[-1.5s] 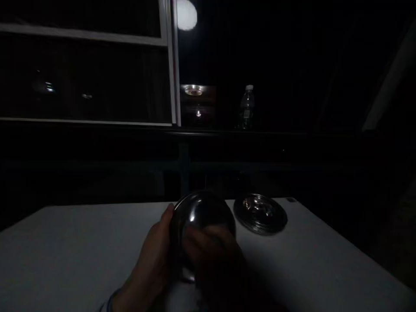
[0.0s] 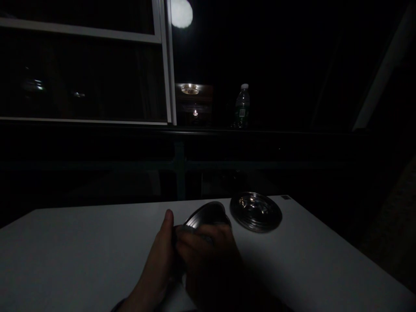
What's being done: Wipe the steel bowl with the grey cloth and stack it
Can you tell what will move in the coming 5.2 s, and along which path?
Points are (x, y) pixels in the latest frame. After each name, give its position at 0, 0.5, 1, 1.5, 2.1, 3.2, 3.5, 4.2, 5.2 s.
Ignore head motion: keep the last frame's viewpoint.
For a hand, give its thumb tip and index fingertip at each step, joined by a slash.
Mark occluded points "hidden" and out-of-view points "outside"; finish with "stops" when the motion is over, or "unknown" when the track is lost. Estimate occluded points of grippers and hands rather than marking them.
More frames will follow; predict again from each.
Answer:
shiny steel bowl: (203, 236) (198, 245) (197, 242) (194, 238) (184, 225) (194, 231) (194, 232) (192, 233) (190, 226)
grey cloth: (194, 231) (199, 229) (204, 226) (209, 224) (190, 233) (194, 225) (196, 225) (205, 224) (228, 225)
left hand: (175, 208)/(185, 241) (174, 209)/(190, 236) (175, 210)/(181, 232) (172, 212)/(181, 216) (157, 207)/(166, 210) (167, 209)/(175, 214) (169, 209)/(177, 213) (168, 209)/(177, 214) (165, 206)/(170, 208)
right hand: (180, 258)/(172, 247) (218, 221)/(207, 210) (197, 245)/(190, 230) (212, 230)/(199, 216) (193, 256)/(181, 237) (200, 247)/(187, 231) (201, 245)/(191, 230) (209, 235)/(196, 227) (237, 215)/(234, 194)

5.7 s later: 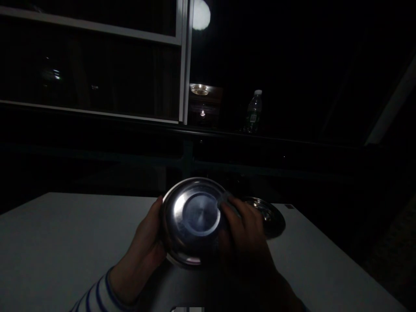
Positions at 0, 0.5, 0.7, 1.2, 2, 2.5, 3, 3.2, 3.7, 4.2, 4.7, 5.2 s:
shiny steel bowl: (196, 222) (191, 216) (191, 216) (191, 218) (192, 212) (204, 222) (201, 232) (201, 231) (200, 234) (199, 229) (200, 227) (200, 230)
grey cloth: (226, 206) (210, 216) (211, 214) (197, 230) (205, 224) (214, 229) (209, 214) (227, 205) (212, 209) (205, 213) (190, 232) (212, 216)
left hand: (174, 200)/(180, 201) (166, 200)/(173, 199) (166, 201)/(171, 199) (167, 199)/(171, 202) (163, 196)/(173, 197) (176, 200)/(186, 207) (180, 205)/(189, 213) (179, 204)/(189, 210) (178, 207)/(188, 214) stops
right hand: (224, 231)/(219, 206) (223, 236)/(206, 219) (221, 234)/(205, 218) (214, 240)/(201, 225) (217, 246)/(205, 229) (200, 258)/(186, 233) (205, 237)/(195, 216) (233, 218)/(224, 198) (208, 236)/(202, 213) (209, 237)/(200, 216) (191, 252)/(180, 232) (201, 246)/(191, 224)

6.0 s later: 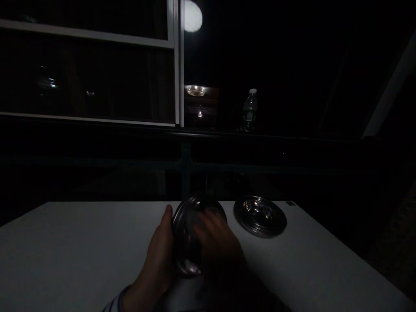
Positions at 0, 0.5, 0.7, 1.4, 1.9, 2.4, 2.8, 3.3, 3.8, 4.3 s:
shiny steel bowl: (197, 235) (201, 245) (205, 238) (196, 216) (199, 221) (199, 235) (197, 226) (189, 219) (192, 215) (205, 234)
grey cloth: (202, 219) (212, 215) (191, 233) (184, 216) (186, 220) (209, 201) (197, 220) (188, 226) (191, 225) (221, 200)
left hand: (177, 210)/(186, 225) (181, 210)/(199, 235) (180, 207)/(201, 229) (171, 191)/(195, 208) (175, 195)/(191, 224) (176, 195)/(196, 225) (174, 197)/(189, 215) (170, 205)/(175, 203) (171, 202)/(177, 201) (189, 201)/(193, 232)
right hand: (199, 250)/(189, 229) (217, 233)/(206, 215) (205, 247)/(193, 234) (194, 232)/(182, 215) (195, 236)/(184, 223) (216, 217)/(203, 207) (183, 253)/(173, 237) (176, 263)/(166, 245) (179, 263)/(167, 244) (228, 211)/(214, 198)

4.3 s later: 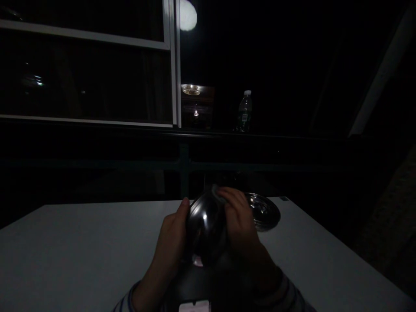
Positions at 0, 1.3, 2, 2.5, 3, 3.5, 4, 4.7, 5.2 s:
shiny steel bowl: (205, 228) (191, 208) (192, 210) (192, 211) (193, 211) (196, 217) (192, 223) (199, 223) (202, 235)
grey cloth: (219, 197) (222, 202) (219, 195) (202, 205) (189, 222) (188, 210) (207, 206) (183, 221) (209, 206)
left hand: (190, 199)/(195, 227) (172, 194)/(178, 189) (174, 195)/(177, 191) unknown
right hand: (226, 207)/(213, 195) (227, 214)/(222, 190) (220, 219)/(211, 196) (200, 239)/(188, 219) (187, 252)/(174, 235) (203, 228)/(193, 202) (210, 217)/(204, 194) (186, 252)/(173, 234) (216, 216)/(204, 200)

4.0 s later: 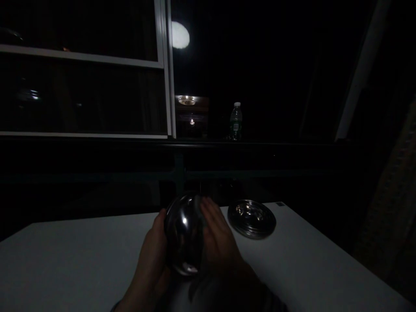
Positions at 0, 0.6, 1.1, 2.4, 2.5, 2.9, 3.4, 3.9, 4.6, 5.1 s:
shiny steel bowl: (186, 235) (193, 235) (195, 247) (193, 240) (196, 242) (189, 232) (196, 242) (198, 247) (194, 252) (194, 252)
grey cloth: (201, 217) (176, 234) (202, 217) (202, 215) (216, 234) (234, 236) (243, 242) (249, 245) (225, 258) (237, 243)
left hand: (169, 212)/(179, 215) (167, 210)/(181, 223) (183, 212)/(189, 238) (183, 219)/(187, 222) (181, 219)/(186, 221) (173, 205)/(181, 222) (196, 220)/(194, 250) (223, 258)/(215, 265) (224, 237)/(228, 251) (226, 224)/(232, 229)
right hand: (204, 228)/(198, 204) (178, 267)/(166, 248) (209, 227)/(197, 211) (207, 221)/(197, 202) (218, 213)/(208, 197) (238, 217)/(230, 205) (248, 243)/(238, 227) (254, 234)/(246, 225) (228, 265)/(222, 238) (250, 235)/(243, 224)

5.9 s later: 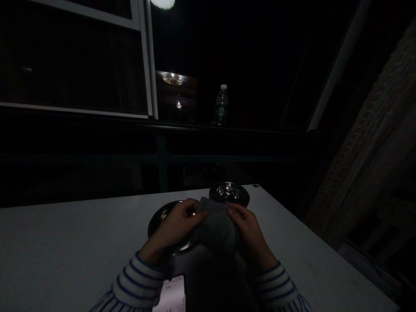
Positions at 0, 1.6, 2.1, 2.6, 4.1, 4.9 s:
grey cloth: (217, 227) (215, 216) (225, 210) (224, 227) (209, 217) (207, 230)
left hand: (209, 212)/(206, 215) (205, 195)/(209, 198) (224, 220)/(214, 210) (216, 217)/(216, 216) (184, 193)/(184, 193) (181, 183)/(199, 188)
right hand: (228, 209)/(223, 206) (225, 230)/(225, 207) (227, 204)/(225, 205) (224, 205)/(225, 214) (254, 210)/(249, 213) (217, 193)/(211, 188)

